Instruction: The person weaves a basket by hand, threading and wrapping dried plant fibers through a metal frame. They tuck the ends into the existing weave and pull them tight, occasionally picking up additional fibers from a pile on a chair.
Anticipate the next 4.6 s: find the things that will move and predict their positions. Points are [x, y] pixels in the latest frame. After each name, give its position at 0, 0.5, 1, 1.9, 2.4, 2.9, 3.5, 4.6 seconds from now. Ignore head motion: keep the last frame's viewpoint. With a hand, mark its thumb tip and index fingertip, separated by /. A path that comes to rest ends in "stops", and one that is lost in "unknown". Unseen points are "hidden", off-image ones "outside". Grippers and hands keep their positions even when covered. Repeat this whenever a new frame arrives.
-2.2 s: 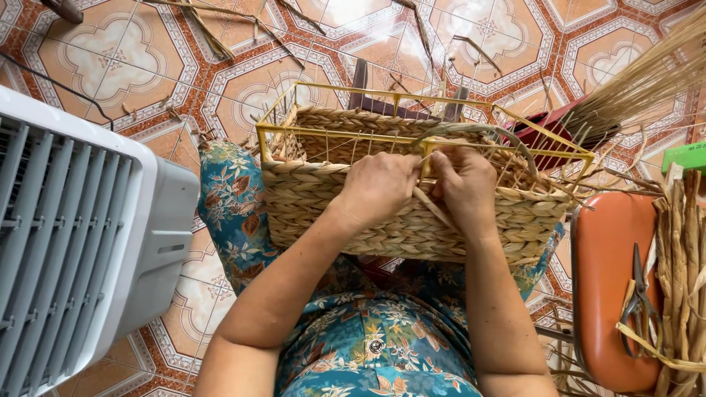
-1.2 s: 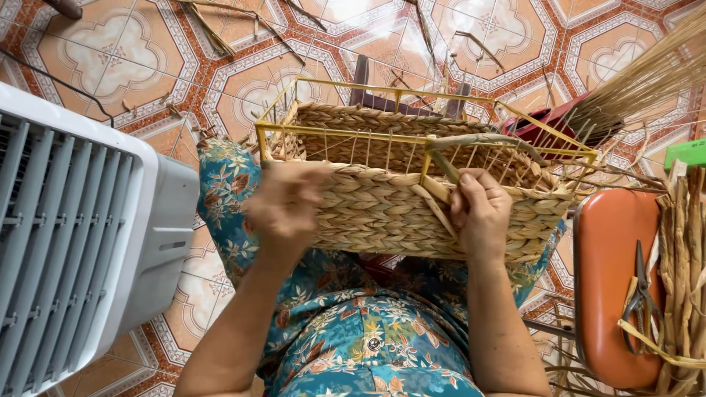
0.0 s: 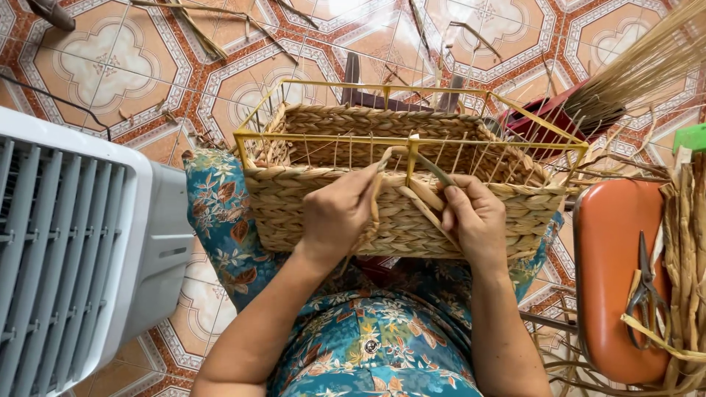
greenish dried fiber strand: [388, 154] [474, 166] [540, 214] [550, 221] [499, 177] [546, 214] [541, 210] [547, 204]
tan fiber strand with greenish tip: [430, 215] [459, 240] [459, 240] [449, 212] [478, 230] [464, 216] [508, 235] [510, 227]
left hand: [380, 179]/[380, 167] [371, 153]/[371, 151] [342, 168]/[344, 163] [415, 181]/[420, 173] [442, 178]/[447, 172] [430, 167]/[432, 164] [423, 176]/[426, 171] [434, 173]/[439, 158]
right hand: [450, 188]/[439, 184] [525, 202]/[518, 198] [626, 226]/[618, 219] [444, 178]/[441, 161] [498, 184]/[510, 165] [483, 232]/[497, 210] outside [657, 163]/[664, 145]

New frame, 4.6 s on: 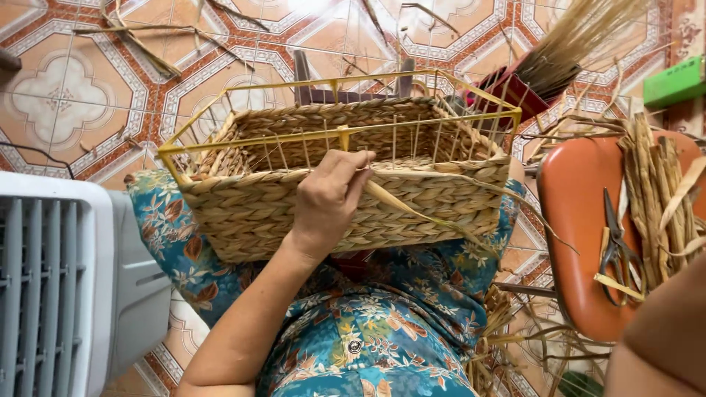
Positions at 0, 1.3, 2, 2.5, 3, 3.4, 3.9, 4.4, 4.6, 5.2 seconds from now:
greenish dried fiber strand: [480, 182] [497, 190] hidden hidden hidden hidden hidden hidden hidden hidden
tan fiber strand with greenish tip: [425, 217] [389, 202] [467, 140] [449, 194] [461, 138] [429, 175] hidden hidden hidden hidden
long tan dried fiber strand: hidden [529, 187] [561, 205] [526, 261] [548, 289] [465, 242] [414, 202] [511, 88] [485, 79] [579, 165]
left hand: [369, 169]/[369, 153] [367, 161]/[361, 156] [372, 163]/[367, 160] [374, 172]/[374, 164] [381, 161]/[378, 161] [397, 171]/[402, 162] [374, 166]/[376, 142] [400, 168]/[393, 162] [394, 168]/[392, 162] [409, 163]/[416, 157]
right hand: [562, 128]/[564, 110] [403, 218]/[410, 203] [410, 172]/[407, 162] [395, 160]/[396, 150] [412, 193]/[405, 173] [448, 180]/[455, 164] [428, 218]/[440, 199] [431, 178]/[432, 166] [424, 161]/[422, 144] [470, 173]/[481, 153]

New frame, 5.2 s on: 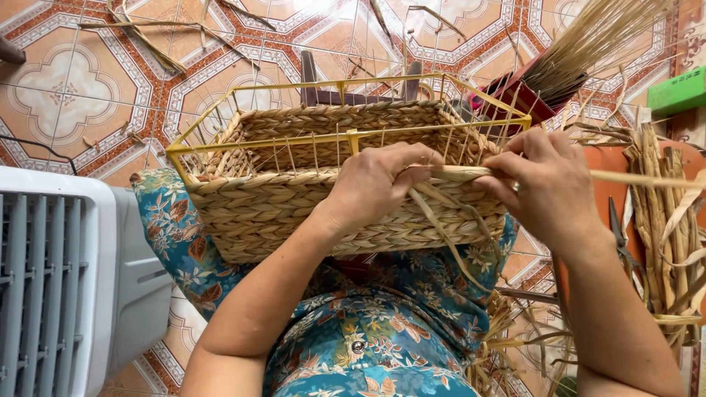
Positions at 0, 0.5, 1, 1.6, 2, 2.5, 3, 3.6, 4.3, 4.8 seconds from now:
long tan dried fiber strand: [596, 175] [556, 170] [628, 167] [560, 266] [474, 211] [462, 198] [536, 83] [562, 154] [594, 168] [602, 171]
left hand: [423, 167]/[430, 161] [417, 168]/[412, 149] [442, 176]/[437, 168] [433, 163]/[431, 158] [453, 170]/[461, 157] [429, 170]/[433, 136] [452, 166]/[444, 161] [458, 161]/[455, 165] [444, 154]/[443, 148] [471, 180]/[473, 160]
right hand: [483, 179]/[495, 160] [446, 218]/[475, 186] [485, 173]/[484, 157] [483, 176]/[478, 174] [469, 182]/[488, 162] [489, 205]/[502, 184] [480, 178]/[483, 168] [481, 180]/[484, 170] [517, 184]/[534, 168] [508, 208]/[511, 183]

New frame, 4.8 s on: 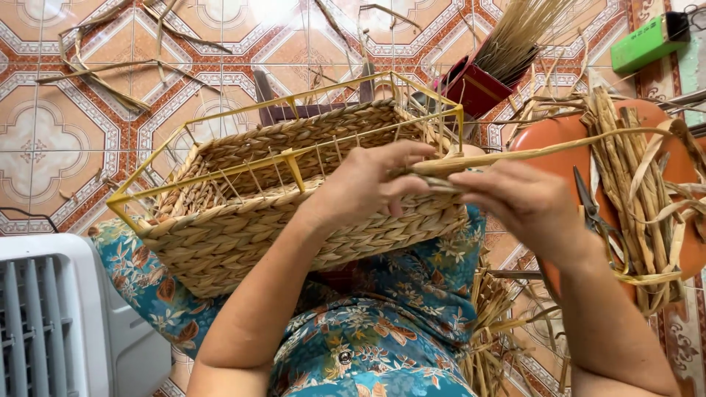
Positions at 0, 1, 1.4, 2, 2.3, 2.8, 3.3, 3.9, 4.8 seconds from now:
long tan dried fiber strand: [546, 150] [481, 202] [488, 200] [594, 163] [558, 176] [562, 133] [550, 89] [474, 152] [476, 167]
left hand: [425, 176]/[426, 156] [425, 160]/[423, 152] [425, 149]/[432, 137] [443, 186]/[440, 159] [435, 163]/[432, 163] [425, 157]/[426, 155] [423, 165]/[432, 154] [448, 153]/[456, 148] [461, 173]/[456, 161]
right hand: [463, 200]/[461, 175] [454, 164]/[466, 141] [469, 158]/[473, 148] [474, 173]/[473, 156] [451, 150]/[451, 145] [473, 149]/[482, 142] [477, 130]/[479, 124] [485, 160]/[483, 147] [493, 176]/[494, 161]

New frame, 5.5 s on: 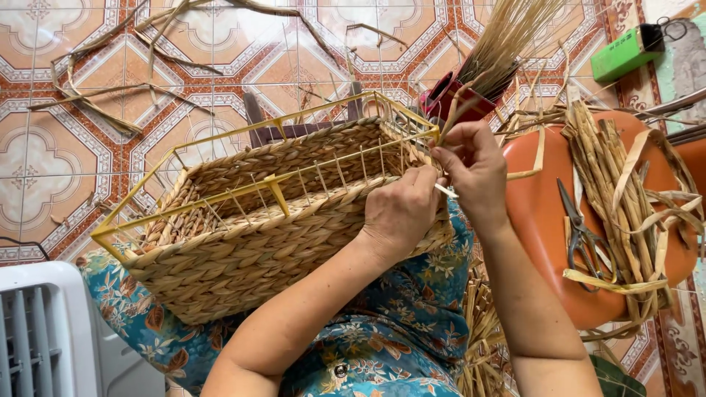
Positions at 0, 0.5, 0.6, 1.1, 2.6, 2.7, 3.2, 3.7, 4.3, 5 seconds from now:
woven basket with yellow metal frame: [277, 211] [275, 212] [275, 213] [278, 211] [277, 211] [278, 210] [282, 208] [269, 213] [311, 251] [305, 237]
long tan dried fiber strand: [529, 173] [517, 180] [518, 181] [468, 185] [470, 199] [456, 188] [535, 122] [449, 132] [300, 277] [351, 361]
left hand: [439, 180]/[428, 181] [432, 171]/[422, 171] [432, 164]/[420, 168] [428, 167]/[423, 170] [426, 173]/[436, 152] [428, 170]/[435, 152] [447, 163]/[441, 149] [383, 106]/[375, 103] [176, 306]/[158, 297] [191, 332]/[180, 326]
right hand: [436, 146]/[451, 136] [438, 150]/[438, 144] [451, 148]/[450, 140] [467, 132]/[470, 117] [504, 154]/[488, 154] [485, 186]/[477, 167] [457, 131]/[457, 94] [480, 162]/[472, 147] [428, 270]/[440, 213] [425, 266]/[442, 233]

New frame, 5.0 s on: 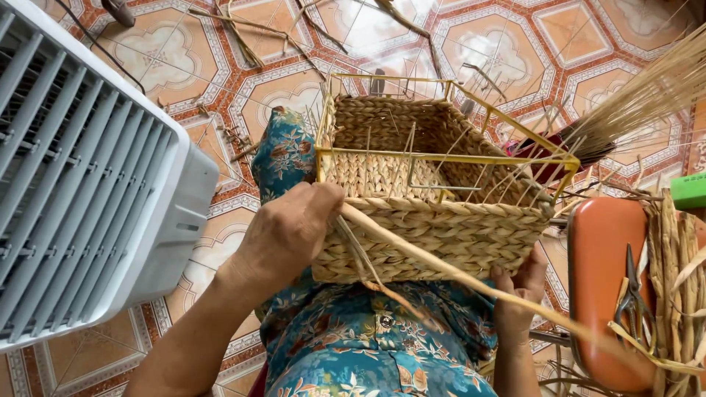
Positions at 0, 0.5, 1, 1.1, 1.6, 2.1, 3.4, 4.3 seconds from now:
long tan dried fiber strand: [474, 283] [465, 304] [493, 191] [499, 193] [464, 221] [506, 235] [455, 251] [450, 241]
left hand: [335, 207]/[337, 196] [338, 218]/[347, 204] [357, 194]/[361, 184] [358, 192]/[373, 176] [350, 176]/[353, 171] [364, 198]/[362, 191] [361, 179]/[364, 156] [334, 189]/[324, 165]
right hand: [499, 266]/[530, 243] [370, 211]/[365, 179] [391, 222]/[397, 199] [418, 215]/[435, 181] [365, 264]/[342, 250] [410, 195]/[396, 159] [641, 207]/[635, 198] outside

